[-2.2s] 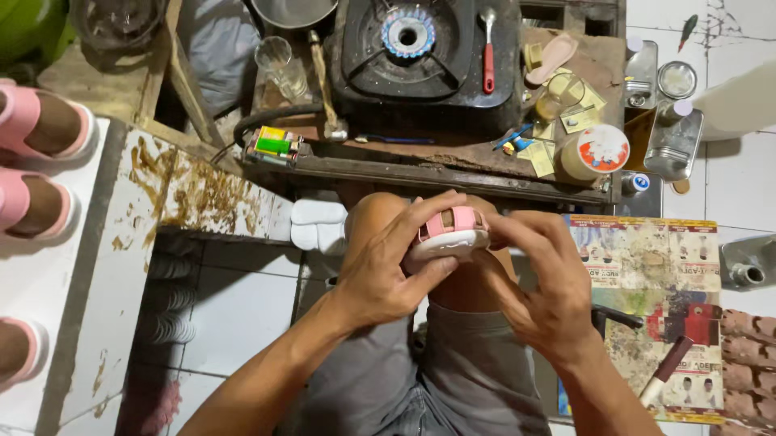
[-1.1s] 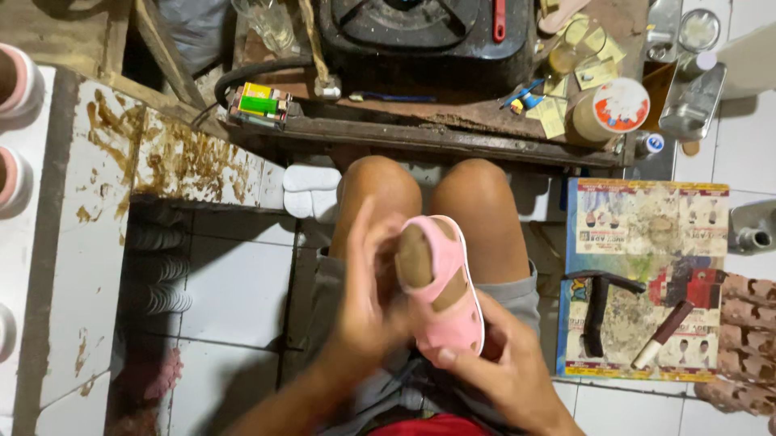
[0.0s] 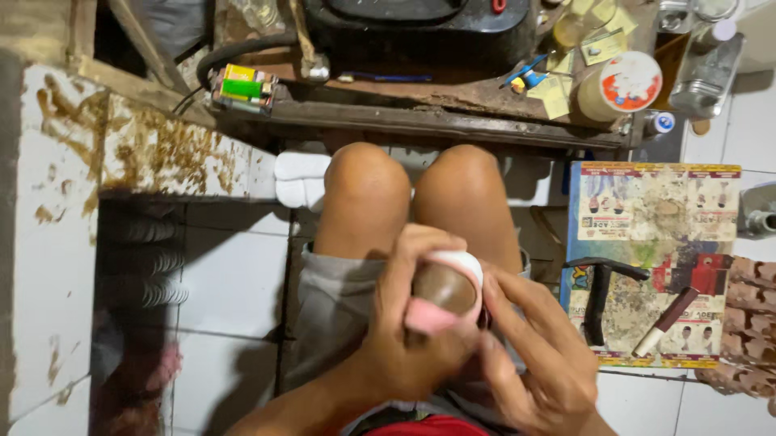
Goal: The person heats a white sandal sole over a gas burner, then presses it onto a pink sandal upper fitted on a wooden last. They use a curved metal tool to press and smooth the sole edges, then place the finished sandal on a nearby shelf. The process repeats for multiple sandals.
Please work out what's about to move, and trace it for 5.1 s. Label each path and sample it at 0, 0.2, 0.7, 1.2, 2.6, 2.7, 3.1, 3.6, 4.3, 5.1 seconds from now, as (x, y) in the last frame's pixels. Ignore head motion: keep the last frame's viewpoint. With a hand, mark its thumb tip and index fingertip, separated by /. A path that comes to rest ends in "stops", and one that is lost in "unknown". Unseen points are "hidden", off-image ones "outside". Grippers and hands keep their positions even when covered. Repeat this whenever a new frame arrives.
pink sandal with white sole on a last: (445, 297) (485, 342) (457, 303) (450, 300) (463, 284) (473, 283) (492, 414) (496, 331) (484, 337) (484, 320)
dark cobbler's hammer with curved head: (600, 281) (600, 281) (647, 284) (576, 250) (662, 384) (676, 402) (769, 381) (680, 268) (657, 237) (643, 359)
left hand: (460, 319)/(443, 247) (528, 404)/(504, 371) (472, 304)/(460, 236) (444, 282)/(461, 243) (416, 226)/(445, 206) (408, 229)/(439, 208) (488, 427)/(509, 370) (518, 372)/(508, 317) (500, 324)/(502, 299) (495, 283)/(504, 290)
right hand: (490, 330)/(492, 285) (575, 269)/(596, 226) (603, 268)/(596, 249) (518, 294)/(499, 271) (589, 374)/(529, 345) (594, 373)/(553, 328) (657, 355)/(577, 339) (583, 337)/(540, 319) (585, 314)/(537, 298) (566, 384)/(541, 345)

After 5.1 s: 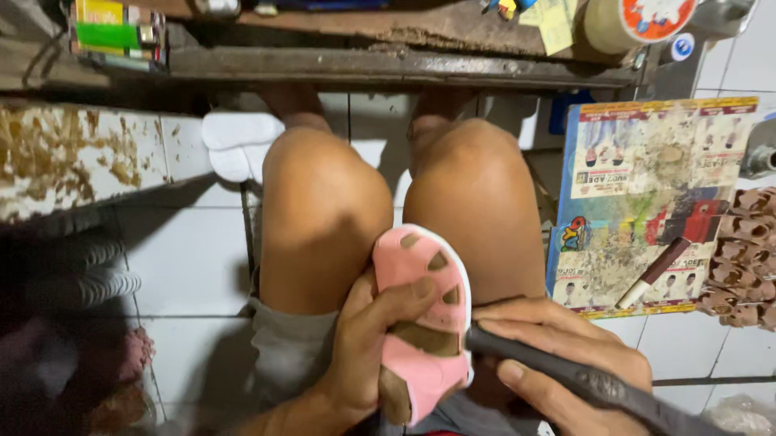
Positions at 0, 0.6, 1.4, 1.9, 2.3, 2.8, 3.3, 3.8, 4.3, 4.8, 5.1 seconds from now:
pink sandal with white sole on a last: (422, 321) (421, 320) (415, 314) (419, 319) (425, 319) (434, 320) (452, 315) (457, 324) (462, 331) (323, 291) (383, 235)
dark cobbler's hammer with curved head: (588, 383) (585, 391) (581, 341) (600, 326) (610, 316) (616, 286) (631, 264) (630, 259) (637, 299) (622, 313) (562, 360)
left hand: (431, 279)/(446, 279) (417, 273)/(448, 285) (422, 286)/(438, 265) (440, 308)/(435, 274) (446, 331)/(440, 282) (464, 346)/(450, 296) (474, 356)/(463, 302) (477, 367)/(466, 311) (477, 366)/(461, 311) (300, 389)/(276, 167) (377, 211)/(347, 168)
right hand: (513, 367)/(489, 326) (511, 376)/(492, 338) (519, 343)/(490, 302) (525, 326)/(494, 289) (527, 339)/(491, 304) (549, 325)/(504, 297) (560, 323)/(513, 293) (576, 306)/(515, 286) (527, 341)/(506, 327) (608, 286)/(543, 262) (548, 349)/(496, 288)

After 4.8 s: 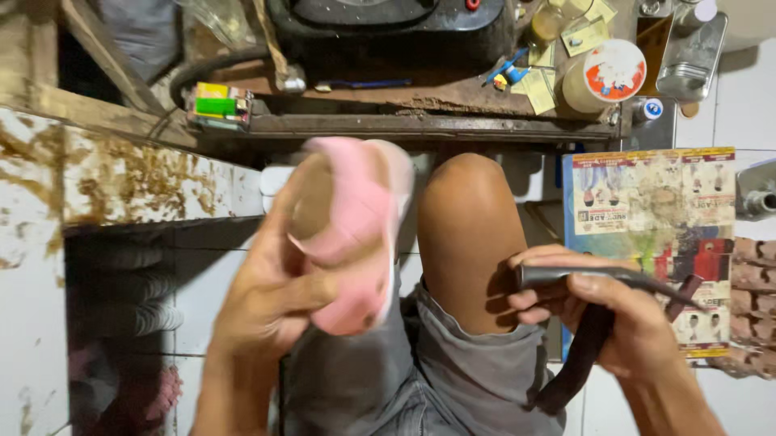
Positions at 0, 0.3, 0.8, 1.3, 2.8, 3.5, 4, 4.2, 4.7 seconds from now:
pink sandal with white sole on a last: (352, 233) (396, 228) (399, 236) (412, 247) (431, 280) (440, 286) (443, 292) (446, 294) (473, 302)
dark cobbler's hammer with curved head: (600, 300) (547, 334) (561, 341) (577, 320) (583, 309) (592, 280) (585, 287) (590, 279) (625, 255)
left hand: (335, 277)/(326, 160) (391, 203)/(371, 179) (418, 232)/(352, 185) (450, 266)/(367, 207) (424, 279)/(434, 219) (447, 277)/(451, 226) (446, 294)/(451, 235) (462, 317)/(465, 254) (522, 382)/(482, 236)
right hand: (583, 275)/(531, 264) (530, 317)/(488, 275) (509, 327)/(487, 288) (530, 322)/(499, 298) (516, 318)/(497, 296) (522, 306)/(496, 286) (534, 303)/(502, 283) (520, 304)/(497, 280) (594, 238)/(603, 220)

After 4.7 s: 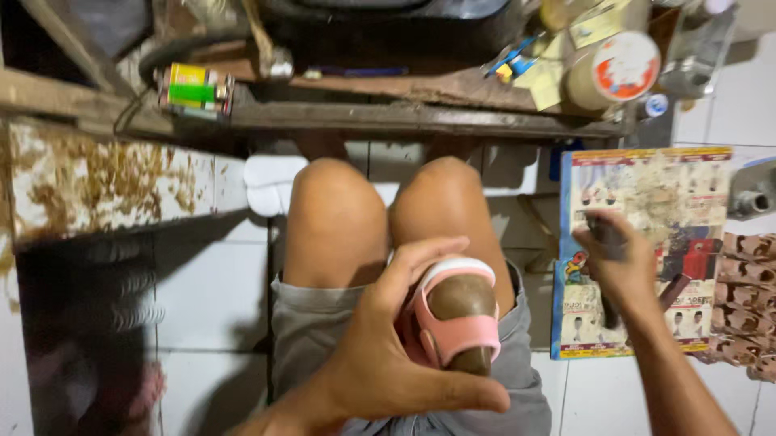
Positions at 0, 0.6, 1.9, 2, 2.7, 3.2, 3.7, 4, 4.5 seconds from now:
pink sandal with white sole on a last: (455, 317) (508, 310) (500, 374) (496, 382) (552, 256) (564, 242) (559, 283) (552, 299) (547, 353)
dark cobbler's hammer with curved head: (606, 252) (612, 274) stops
left hand: (504, 407)/(466, 244) (558, 393)/(522, 221) outside/(530, 328) outside/(531, 331) (563, 292)/(560, 224) (555, 295)/(589, 204) (580, 332)/(588, 249) (570, 357)/(542, 246) (553, 388)/(513, 318)
right hand: (577, 234)/(586, 216) (495, 366)/(559, 278) outside/(502, 288) outside/(503, 286) (580, 317)/(706, 203) (566, 261)/(569, 191) (603, 290)/(570, 194) (526, 341)/(577, 297) (525, 386)/(594, 371)

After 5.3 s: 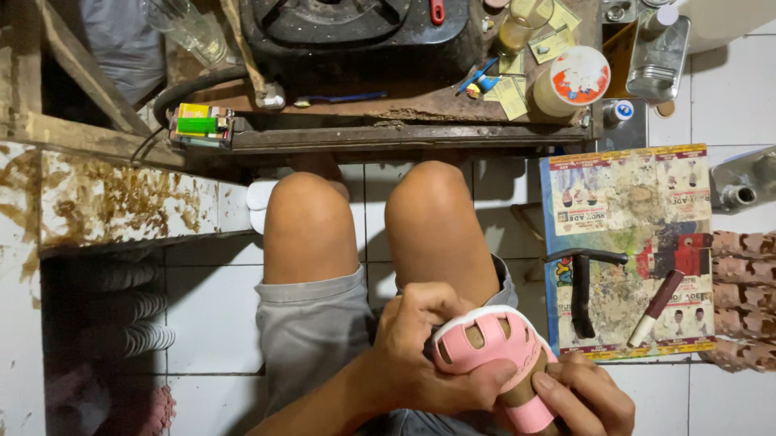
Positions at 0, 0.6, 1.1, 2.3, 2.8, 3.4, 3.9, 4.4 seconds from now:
pink sandal with white sole on a last: (497, 361) (678, 233) (678, 241) (551, 256) (527, 241) (547, 263) (417, 283) (417, 292)
left hand: (507, 371)/(454, 303) (465, 309)/(459, 270) (462, 303)/(465, 281) (559, 248)/(574, 233) (553, 272)/(532, 212) (543, 332)/(532, 249) (406, 309)/(396, 240) (410, 328)/(389, 236)
right hand: (499, 382)/(546, 371) (659, 226)/(699, 240) (687, 251)/(714, 240) (588, 288)/(541, 289) (521, 288)/(515, 256) (549, 288)/(549, 214) (507, 303)/(454, 255) (482, 313)/(433, 272)

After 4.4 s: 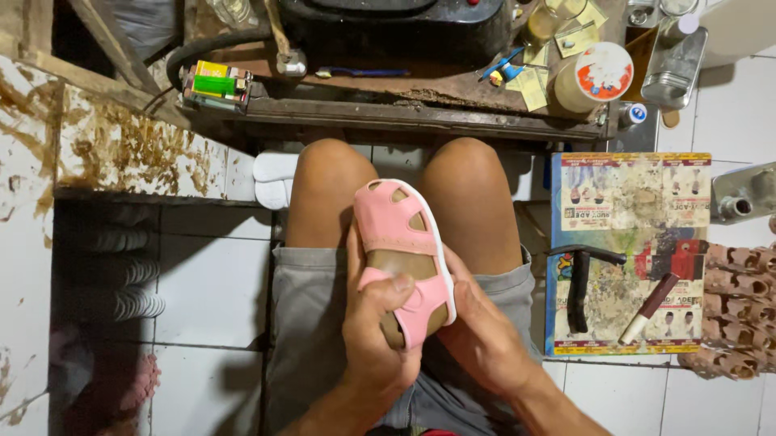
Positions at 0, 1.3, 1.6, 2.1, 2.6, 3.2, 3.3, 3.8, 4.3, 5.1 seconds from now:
pink sandal with white sole on a last: (404, 260) outside outside outside outside outside outside outside outside outside
soleless pink sandal upper on a last: hidden outside outside outside outside outside outside outside outside (131, 381)
left hand: (395, 290)/(380, 202) outside outside outside outside outside outside unknown
right hand: (466, 286)/(420, 246) (233, 380)/(200, 346) (223, 374)/(194, 349) outside/(175, 418) outside outside outside outside outside (219, 411)/(108, 329)

